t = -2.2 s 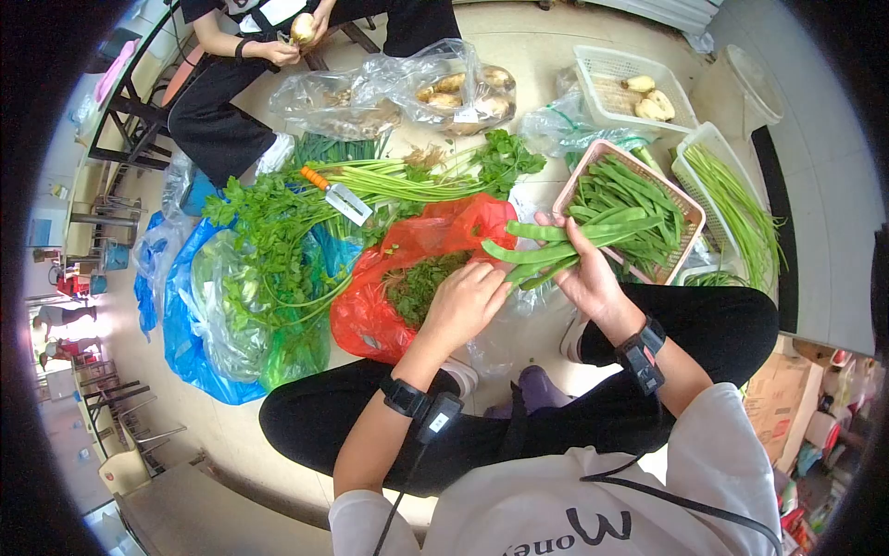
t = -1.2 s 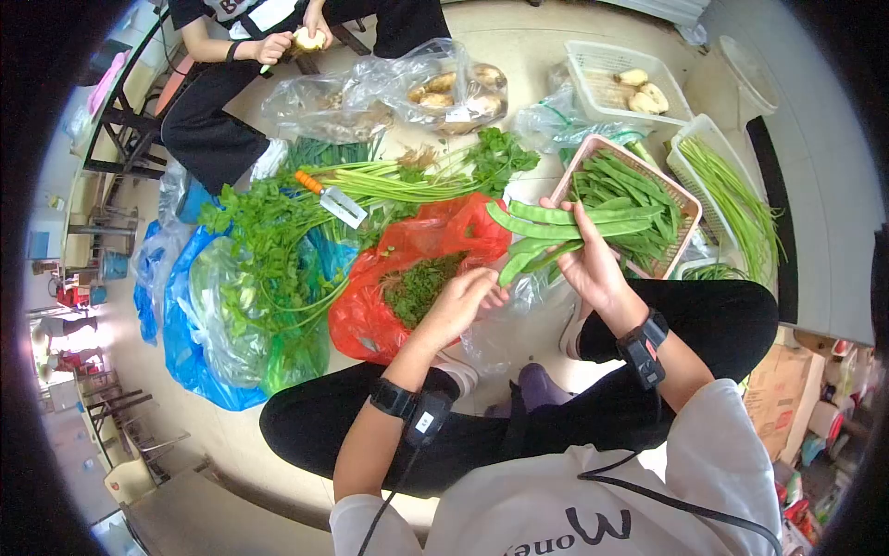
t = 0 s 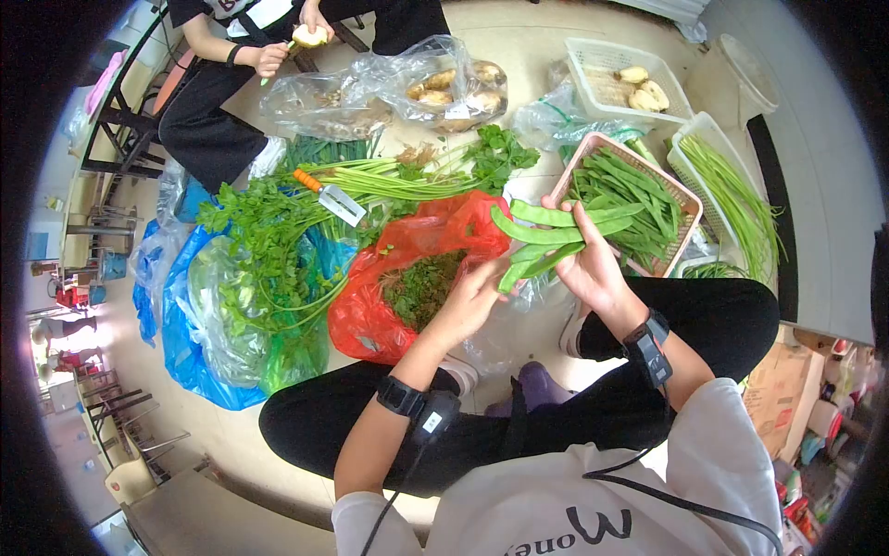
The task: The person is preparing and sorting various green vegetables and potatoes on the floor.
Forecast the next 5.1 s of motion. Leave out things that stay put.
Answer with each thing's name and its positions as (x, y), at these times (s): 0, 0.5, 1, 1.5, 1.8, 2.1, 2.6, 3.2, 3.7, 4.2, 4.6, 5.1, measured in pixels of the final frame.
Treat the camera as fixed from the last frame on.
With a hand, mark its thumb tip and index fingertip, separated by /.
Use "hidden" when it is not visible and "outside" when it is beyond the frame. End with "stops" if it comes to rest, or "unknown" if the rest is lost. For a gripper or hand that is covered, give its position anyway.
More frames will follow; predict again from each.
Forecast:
bunch of flat green beans: (560, 236) (558, 261) (563, 272) (574, 269) (569, 264) (581, 225) (645, 196) (628, 199) hidden hidden hidden hidden
bunch of flat green beans: hidden hidden hidden hidden hidden hidden hidden hidden hidden (550, 261) (539, 282) (538, 284)
clear plastic bag of beans: (517, 314) (517, 314) (517, 314) (517, 314) (517, 314) (517, 314) (517, 314) (517, 314) (515, 278) (506, 269) (513, 264) (495, 279)
left hand: (503, 274)/(518, 270) (524, 314)/(534, 326) (519, 311)/(518, 312) (511, 307)/(523, 321) (516, 316)/(520, 329) (485, 331)/(486, 340) (437, 302)/(421, 298) (453, 313)/(442, 308) (512, 336)/(519, 324) (464, 340)/(451, 313) (480, 320)/(457, 311) (451, 317)/(448, 316)
right hand: (583, 206)/(567, 206) (570, 219)/(556, 232) (568, 253)/(556, 265) (592, 221)/(587, 236) (587, 225)/(579, 233) (588, 192)/(579, 197) (629, 192)/(627, 199) (617, 220)/(626, 196) (555, 263)/(562, 276) (531, 276)/(524, 269) (545, 273)/(539, 263) (559, 285)/(545, 273)

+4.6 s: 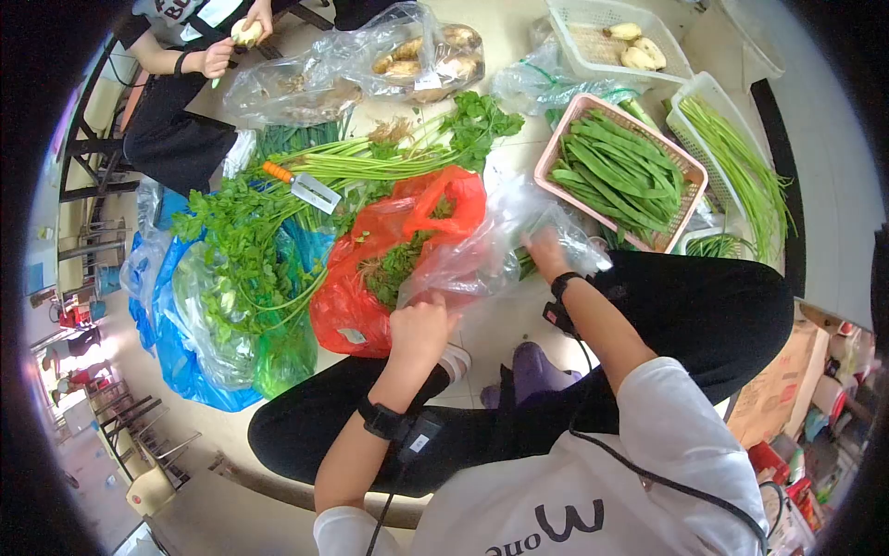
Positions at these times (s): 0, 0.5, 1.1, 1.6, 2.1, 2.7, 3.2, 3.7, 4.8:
bunch of flat green beans: (529, 259) (527, 264) (493, 259) (519, 289) (498, 302) (510, 289) (509, 290) (494, 292) (511, 284)
clear plastic bag of beans: (493, 250) (460, 286) (425, 323) (435, 371) (426, 360) stops
left hand: (458, 315)/(434, 306) (429, 311)/(426, 310) (471, 312)/(459, 267) (443, 263)/(456, 262) (452, 265)/(457, 272) (439, 288)/(440, 282) (443, 289)/(436, 289) (410, 268)/(407, 279) (460, 296)/(449, 289)
right hand: (536, 249)/(529, 238) (549, 264)/(534, 251) (521, 278)/(501, 270) (528, 303)/(491, 295) (475, 316)/(479, 304) (487, 296)/(494, 288) (488, 297)/(493, 291) stops

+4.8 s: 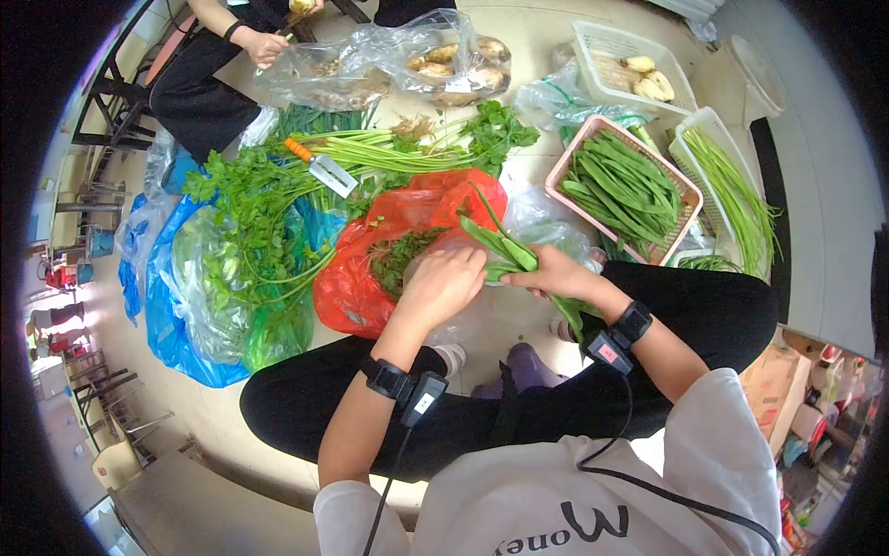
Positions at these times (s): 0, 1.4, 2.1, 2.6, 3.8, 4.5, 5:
bunch of flat green beans: (531, 267) (531, 249) (528, 265) (531, 274) (530, 267) (531, 274) (526, 269)
left hand: (483, 273)/(473, 265) (398, 258)/(395, 263) (497, 263)/(489, 247) (492, 280)/(481, 277) (467, 255)/(458, 246) (476, 268)/(469, 265) (463, 250)/(455, 255)
right hand: (506, 281)/(513, 275) (511, 253)/(523, 250) (510, 276)/(518, 262) (515, 285)/(522, 266) (512, 280)/(520, 268) (516, 288)/(521, 271) (509, 285)/(513, 266)

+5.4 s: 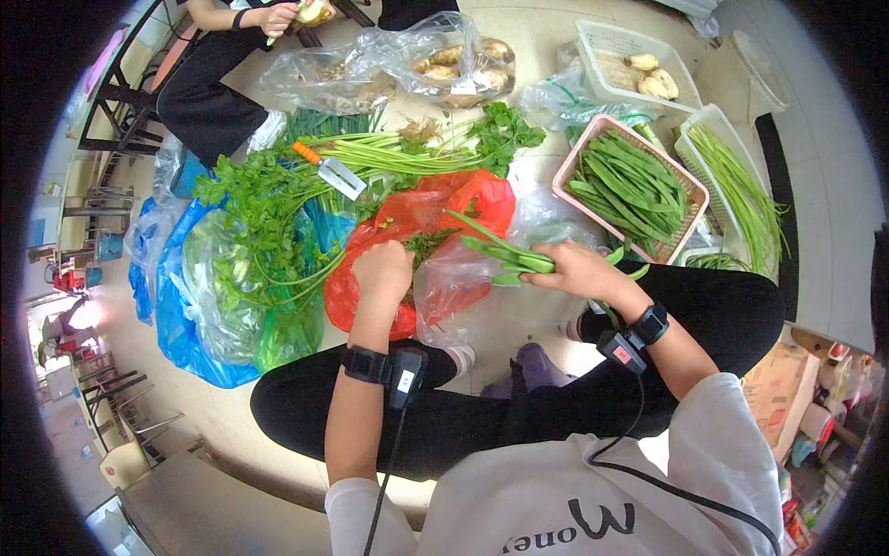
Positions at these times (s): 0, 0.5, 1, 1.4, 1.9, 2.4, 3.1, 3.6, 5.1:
bunch of flat green beans: (542, 263) (542, 265) (535, 277) (533, 290) (538, 277) (543, 263) (531, 275) (531, 263) (476, 246)
left hand: (408, 251)/(397, 257) (462, 256)/(464, 245) (465, 263)/(459, 259) (478, 255)/(466, 257) (402, 257)/(393, 258) (444, 237)/(444, 221) (433, 220)/(439, 229) (443, 224)/(455, 232) (502, 269)/(505, 265)
right hand: (529, 280)/(535, 264) (533, 284)/(537, 267) (527, 294)/(530, 278) (519, 312)/(525, 294) (525, 299)/(526, 286) (535, 283)/(538, 270) (519, 295)/(519, 287) (515, 280)/(516, 277) (713, 212)/(612, 239)

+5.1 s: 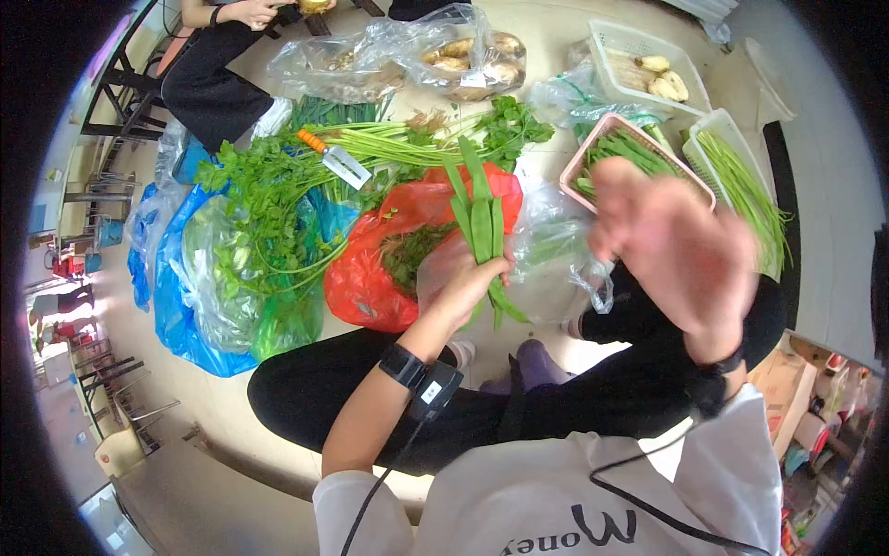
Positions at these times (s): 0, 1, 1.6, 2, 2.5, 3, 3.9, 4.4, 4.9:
bunch of flat green beans: (483, 239) (499, 249) (499, 252) (497, 248) (493, 249) (516, 275) (578, 206) (575, 211) (562, 230)
left hand: (509, 263)/(512, 260) (518, 275)/(519, 273) (516, 277)/(517, 275) (517, 275)/(519, 274) (516, 270)/(516, 268) (540, 293)/(538, 297) (507, 250)/(515, 264) (513, 256)/(519, 268) (507, 256)/(518, 239)
right hand: (738, 217)/(636, 238) outside/(687, 554) outside/(696, 546) (728, 528)/(721, 510) (689, 439)/(684, 391) (502, 267)/(490, 276) (556, 196)/(561, 193) (537, 219)/(542, 211) (515, 255)/(514, 249)

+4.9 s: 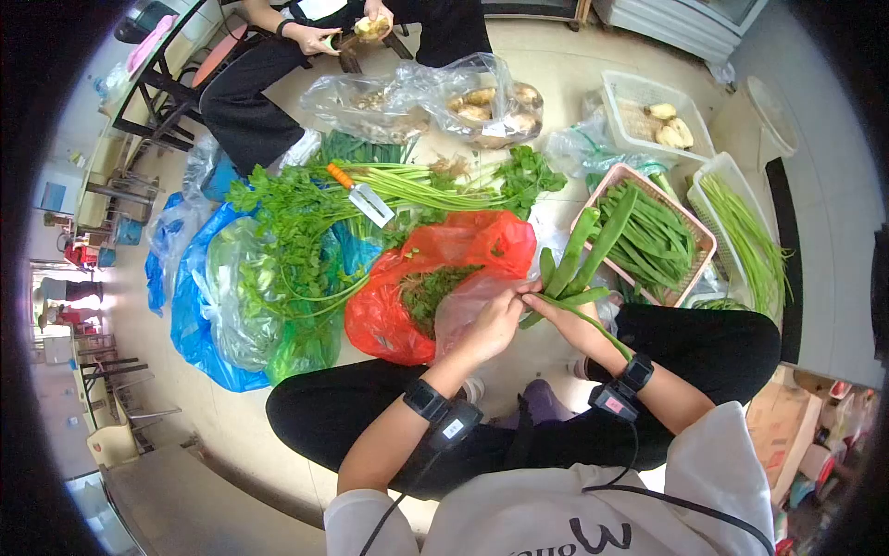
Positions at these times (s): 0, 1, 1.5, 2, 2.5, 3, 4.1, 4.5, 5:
bunch of flat green beans: (571, 275) (589, 258) (596, 253) (614, 255) (607, 250) (601, 249) (577, 341) (577, 363) (608, 256)
left hand: (521, 298)/(531, 283) (509, 286)/(514, 290) (509, 301)/(505, 305) (431, 285)/(429, 290) (517, 292)/(533, 307) (514, 291)/(522, 304) (496, 289)/(483, 298) (439, 284)/(439, 289) (509, 299)/(509, 294)
right hand: (528, 297)/(528, 291) (575, 241)/(574, 238) (564, 256)/(562, 255) (572, 260)/(576, 254) (607, 227)/(601, 228) (607, 226)/(603, 225) (535, 317)/(540, 306) (538, 336)/(545, 327) (613, 230)/(604, 229)

